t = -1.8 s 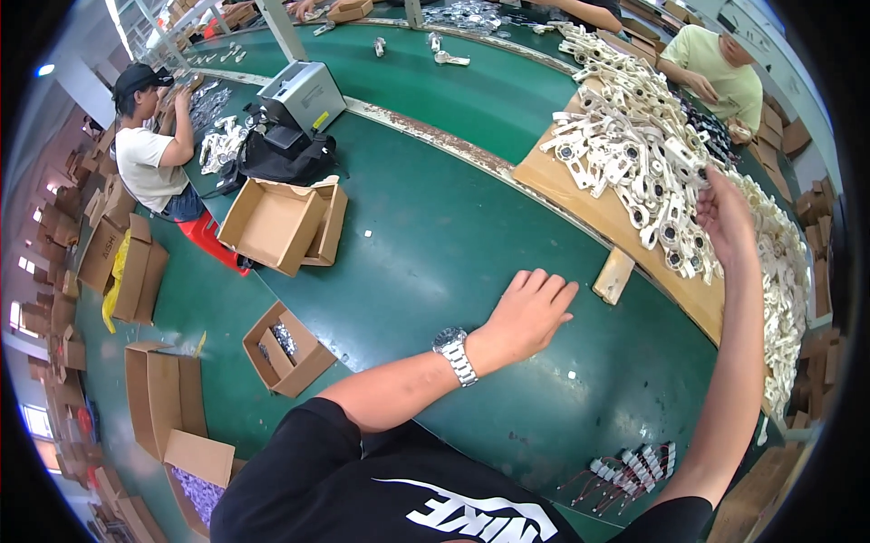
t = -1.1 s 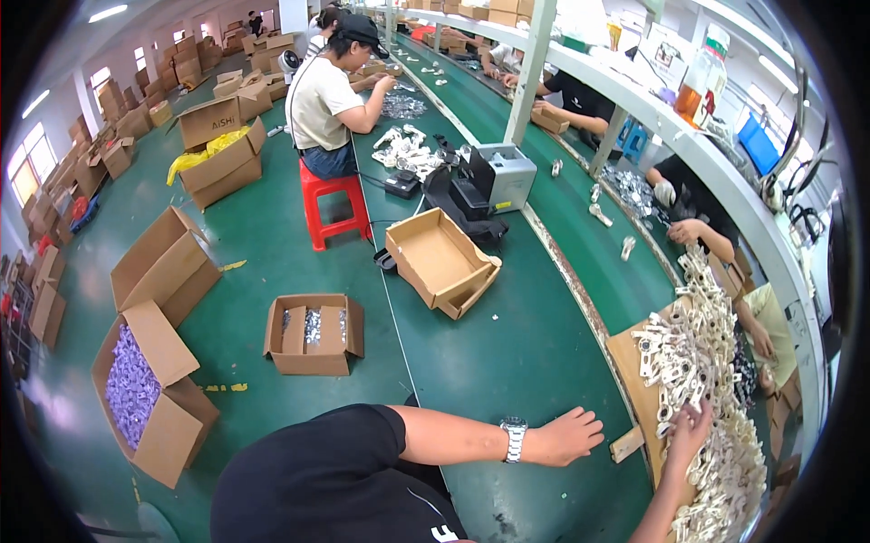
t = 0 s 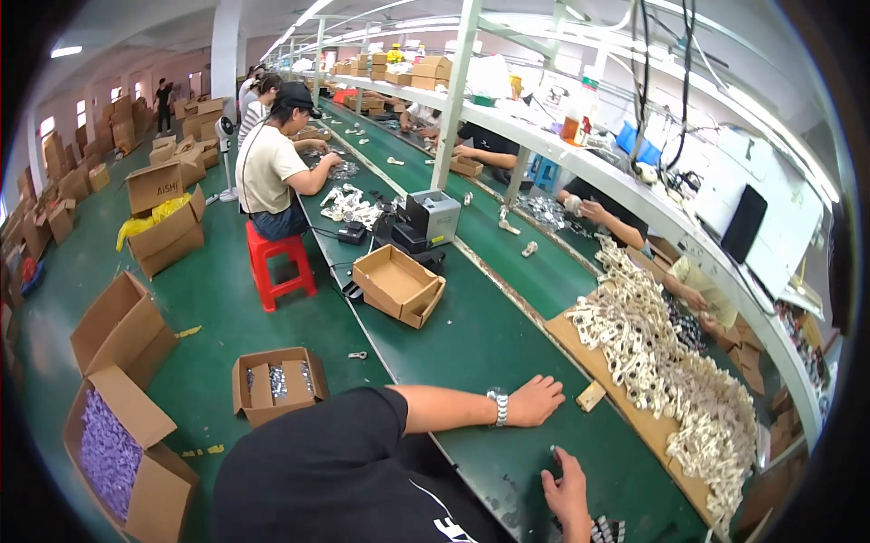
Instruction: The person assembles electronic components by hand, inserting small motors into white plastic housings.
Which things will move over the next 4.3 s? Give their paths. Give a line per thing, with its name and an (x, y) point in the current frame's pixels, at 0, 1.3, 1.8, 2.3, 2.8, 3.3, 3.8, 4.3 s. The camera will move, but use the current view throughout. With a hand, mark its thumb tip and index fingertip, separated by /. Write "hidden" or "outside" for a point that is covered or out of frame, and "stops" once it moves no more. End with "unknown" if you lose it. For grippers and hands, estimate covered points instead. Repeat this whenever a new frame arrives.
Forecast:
bunch of white plastic housings: hidden hidden (687, 464) (686, 455) (681, 463) (677, 463) (681, 451) (544, 350)
left hand: (552, 408)/(558, 400) (581, 433)/(592, 428) (691, 439)/(678, 427) (702, 442)/(688, 433) (701, 451)/(690, 454) (691, 455)/(690, 448) (695, 444)/(697, 436) (546, 340)/(550, 335)
right hand: (546, 473)/(558, 449) (632, 497)/(636, 490) (717, 471)/(705, 475) (705, 446)/(704, 452) (698, 459)/(699, 471) (696, 457)/(695, 453) (701, 448)/(699, 440) (557, 344)/(556, 339)

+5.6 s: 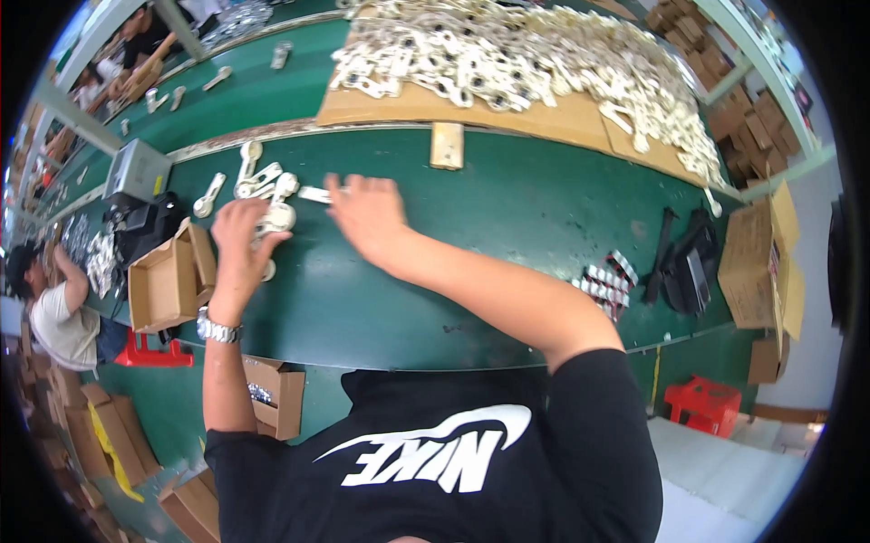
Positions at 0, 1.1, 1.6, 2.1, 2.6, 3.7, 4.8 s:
white plastic housing: (318, 195) (499, 181) (504, 194) (506, 198) (501, 198) stops
small motor with wires: hidden (545, 306) (564, 250) (544, 216) (519, 214) (518, 221) (512, 209)
left hand: (279, 236)/(265, 209) (481, 196)/(481, 177) (486, 209)/(494, 191) (485, 215)/(495, 195) (486, 216)/(493, 194) (488, 218)/(495, 199) (484, 212)/(491, 192)
right hand: (334, 210)/(337, 180) (562, 322)/(540, 316) (561, 262)/(559, 240) (546, 227)/(543, 210) (521, 228)/(526, 207) (516, 235)/(520, 212) (514, 216)/(517, 200)

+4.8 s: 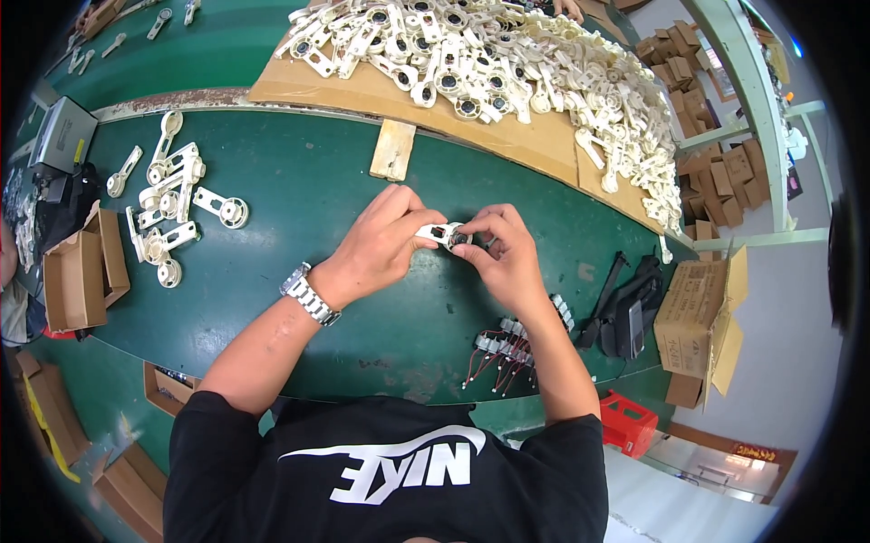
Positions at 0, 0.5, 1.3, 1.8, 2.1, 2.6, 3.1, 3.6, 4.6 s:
white plastic housing: (443, 235) (449, 240) (470, 182) (454, 155) (443, 139) (425, 113) stops
small motor with wires: (459, 239) (464, 241) (492, 183) hidden hidden hidden hidden hidden hidden
white plastic housing: (220, 206) (220, 206) (220, 206) (238, 182) (399, 211) (427, 231) (423, 222) stops
small motor with wires: hidden hidden hidden (558, 303) (559, 305) (552, 279) (508, 252) (491, 236) (440, 232)
left hand: (427, 239)/(440, 219) (431, 243)/(444, 225) (359, 201)/(359, 170) (221, 193)/(225, 174) (378, 220)/(383, 199) (408, 237)/(414, 220) (400, 225)/(406, 217) (399, 217)/(409, 216) (402, 231)/(409, 207)
right hand: (460, 246)/(467, 230) (455, 241)/(448, 227) (494, 168)/(488, 175) (529, 227)/(521, 203) (557, 315)/(554, 297) (552, 281)/(554, 265) (519, 243)/(509, 221) (477, 244)/(485, 225) (449, 244)/(441, 220)

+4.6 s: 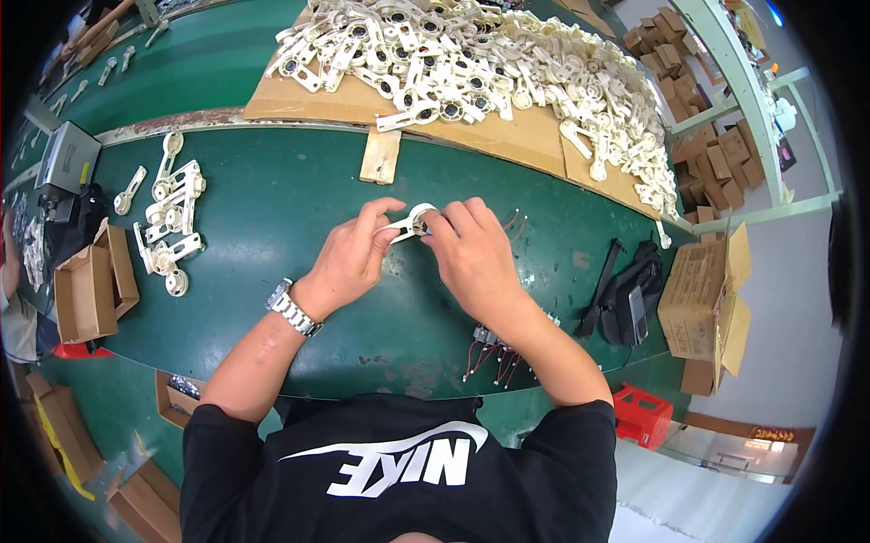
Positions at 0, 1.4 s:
right hand: (439, 239)/(428, 217) (418, 230)/(411, 214)

